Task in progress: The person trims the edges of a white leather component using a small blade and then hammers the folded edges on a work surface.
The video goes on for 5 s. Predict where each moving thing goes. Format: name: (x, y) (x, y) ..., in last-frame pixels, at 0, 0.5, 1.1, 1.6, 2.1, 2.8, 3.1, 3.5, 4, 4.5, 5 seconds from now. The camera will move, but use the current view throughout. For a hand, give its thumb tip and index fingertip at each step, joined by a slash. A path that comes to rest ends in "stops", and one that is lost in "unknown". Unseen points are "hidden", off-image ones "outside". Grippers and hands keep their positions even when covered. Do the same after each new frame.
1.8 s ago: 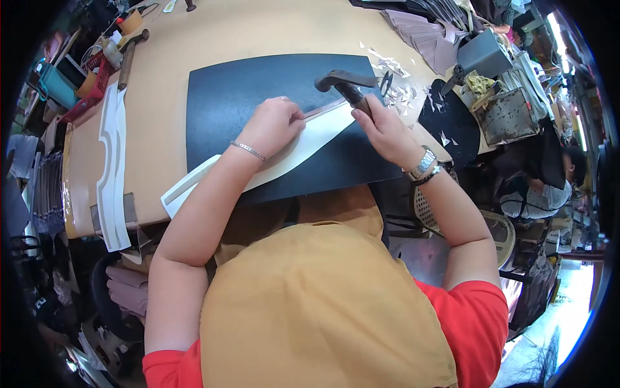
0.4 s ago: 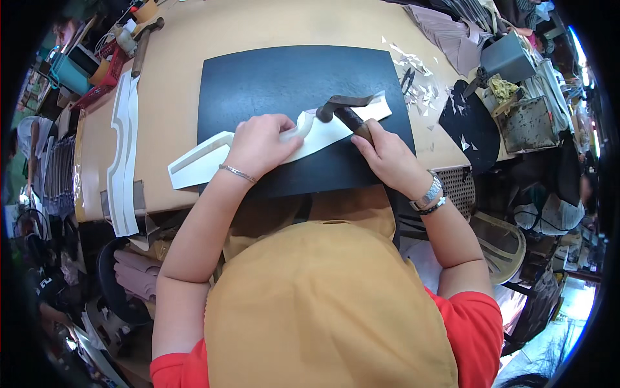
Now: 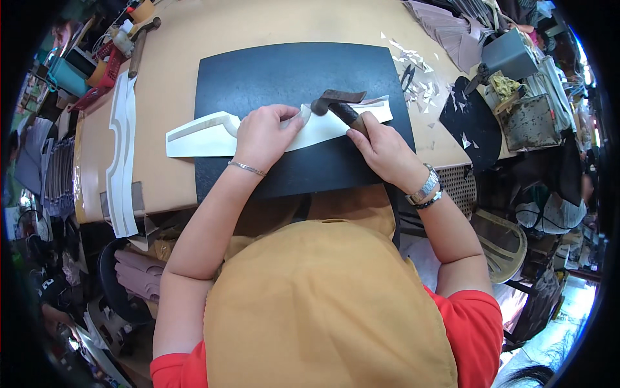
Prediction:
dark cobbler's hammer with taped wooden handle: (349, 115) (344, 108) (337, 106) (334, 114) (346, 107) (347, 109) (349, 107) (349, 111) (352, 111) (355, 115) (360, 110)
curved white leather piece with pink folded edges: (273, 140) (276, 141) (272, 146) (274, 143) (300, 142) (312, 140) (312, 139) (316, 136) (320, 131) (331, 115) (332, 108)
left hand: (300, 121)/(294, 115) (304, 122)/(300, 121) (296, 128)/(291, 117) (296, 131)/(292, 122) (306, 130)/(297, 121) (312, 127)/(307, 120) (307, 137)/(301, 128) (309, 136)/(304, 132) (309, 142)/(304, 133) (315, 129)/(308, 122) (320, 132)/(311, 127)
right hand: (351, 132)/(364, 130) (344, 123)/(359, 118) (339, 120)/(353, 116) (337, 126)/(351, 118) (347, 121)/(360, 116) (351, 121)/(364, 115) (351, 122)/(365, 118) (353, 126)/(364, 117) (355, 126)/(368, 122) (358, 131)/(371, 126) (361, 128)/(374, 122)

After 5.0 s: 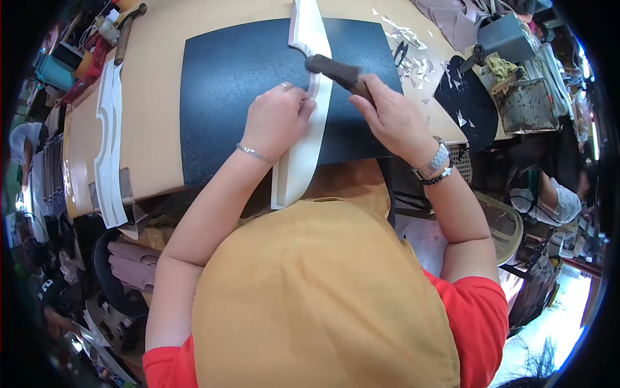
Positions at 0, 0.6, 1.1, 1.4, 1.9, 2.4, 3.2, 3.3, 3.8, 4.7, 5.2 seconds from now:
dark cobbler's hammer with taped wooden handle: (352, 82) (353, 93) (354, 94) (350, 90) (342, 102) (344, 102) (343, 99) (342, 95) (331, 105) (337, 77) (336, 87)
curved white leather piece with pink folded edges: (323, 81) (325, 81) (325, 81) (327, 79) (328, 79) (328, 77) (327, 77) (326, 77) (327, 74) (344, 66) (343, 71)
left hand: (310, 106)/(301, 101) (299, 110)/(294, 103) (299, 110)/(297, 105) (299, 109)/(301, 105) (296, 108)/(295, 101) (292, 115)/(292, 105) (289, 116)/(290, 111) (289, 116)/(289, 110) (296, 135)/(276, 101) (280, 105)/(273, 82) (281, 93)/(282, 79)
right hand: (353, 101)/(367, 95) (353, 109)/(366, 104) (353, 109)/(365, 104) (351, 107)/(364, 101) (349, 118)/(365, 112) (350, 119)/(364, 115) (349, 115)/(361, 110) (347, 116)/(358, 111) (341, 122)/(353, 117) (341, 97)/(355, 98) (334, 107)/(350, 107)

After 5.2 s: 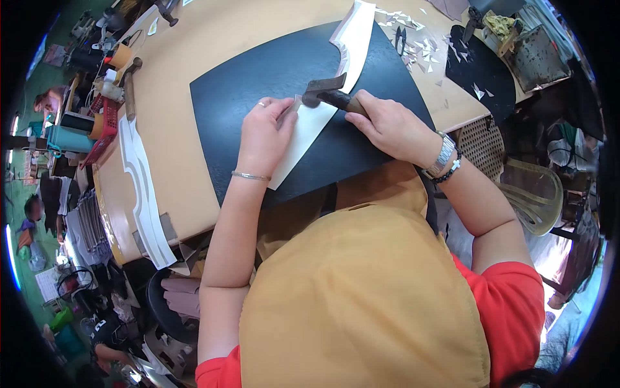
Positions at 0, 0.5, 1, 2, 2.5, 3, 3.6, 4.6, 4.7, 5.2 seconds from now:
dark cobbler's hammer with taped wooden handle: (342, 101) (320, 81) (314, 98) (293, 154) (477, 62) (479, 71) (479, 71) (479, 71) (479, 71) (460, 44)
curved white leather piece with pink folded edges: (349, 76) (348, 72) (346, 77) (345, 85) (350, 77) (207, 96) (280, 141) (307, 128) (306, 120) (303, 116)
left hand: (295, 113)/(292, 99) (290, 122)/(291, 108) (285, 142)/(282, 129) (265, 179)/(263, 172) (304, 147)/(284, 122) (192, 116)/(223, 91) (318, 205)/(325, 181) (356, 79)/(364, 72) (350, 70)/(357, 63) (335, 48)/(338, 48)
right hand: (350, 115)/(365, 110) (328, 93)/(344, 88) (324, 111)/(341, 101) (311, 160)/(325, 146) (474, 68)/(480, 60) (322, 191)/(322, 186) (380, 75)/(377, 73) (403, 60)/(388, 59) (427, 50)/(415, 42) (454, 55)/(458, 55)

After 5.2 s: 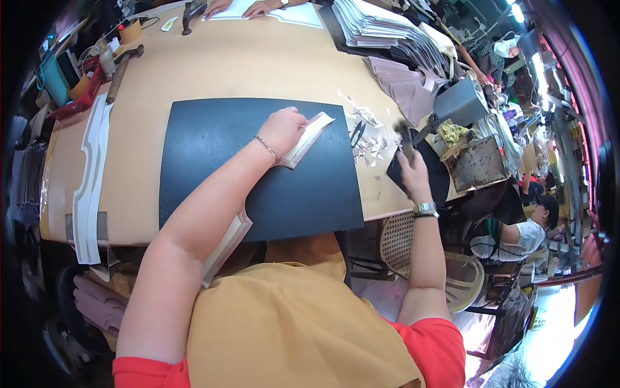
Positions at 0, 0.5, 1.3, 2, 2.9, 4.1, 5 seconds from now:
dark cobbler's hammer with taped wooden handle: (408, 147) (339, 124) (317, 138) (296, 152) (277, 172) (262, 188) (263, 185)
curved white leather piece with pink folded edges: (254, 175) (252, 176) (249, 178) (249, 181) (245, 186) (241, 192) (244, 186)
left hand: (303, 125)/(304, 125) (294, 133)/(299, 130) (275, 149)/(283, 142) (259, 166)/(267, 157) (239, 188)/(245, 177) (222, 212)/(229, 199) (226, 213)/(232, 199)
right hand: (400, 155)/(404, 155) (341, 136)/(349, 139) (323, 154)/(334, 157) (309, 164)/(323, 165) (295, 184)/(309, 185) (279, 199)/(293, 194) (277, 200)/(290, 196)

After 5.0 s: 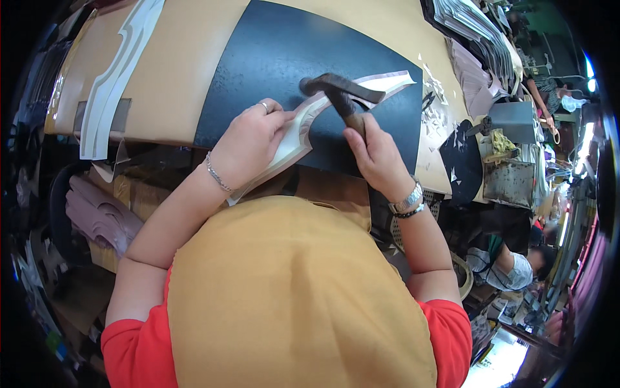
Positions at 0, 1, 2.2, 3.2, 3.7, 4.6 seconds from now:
dark cobbler's hammer with taped wooden handle: (346, 109) (374, 86) (348, 104) (334, 118) (327, 129) (319, 128)
curved white leather piece with pink folded edges: (315, 105) (353, 76) stops
left hand: (283, 128)/(295, 115) (314, 96)/(325, 87) (296, 111)/(309, 101) (274, 131)/(286, 119) (264, 141)/(273, 130) (252, 152)/(252, 144)
right hand: (345, 131)/(357, 132) (372, 105)/(382, 113) (354, 121)/(367, 122) (341, 135)/(356, 136) (334, 144)/(349, 141) (321, 155)/(336, 148)

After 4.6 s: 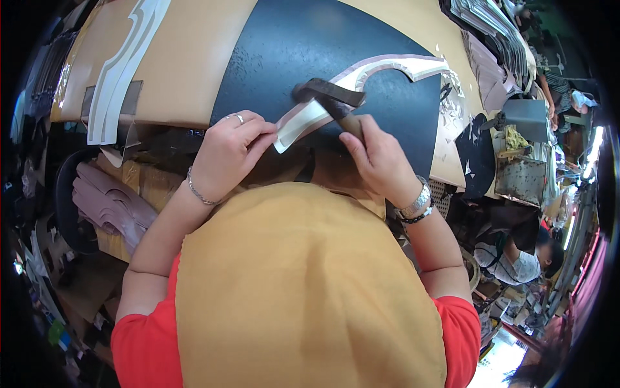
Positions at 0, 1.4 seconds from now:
dark cobbler's hammer with taped wooden handle: (341, 113) (477, 125)
curved white leather piece with pink folded edges: (373, 64) (388, 62)
left hand: (271, 134)/(271, 126) (368, 88)/(356, 52)
right hand: (342, 140)/(357, 134) (469, 125)/(474, 125)

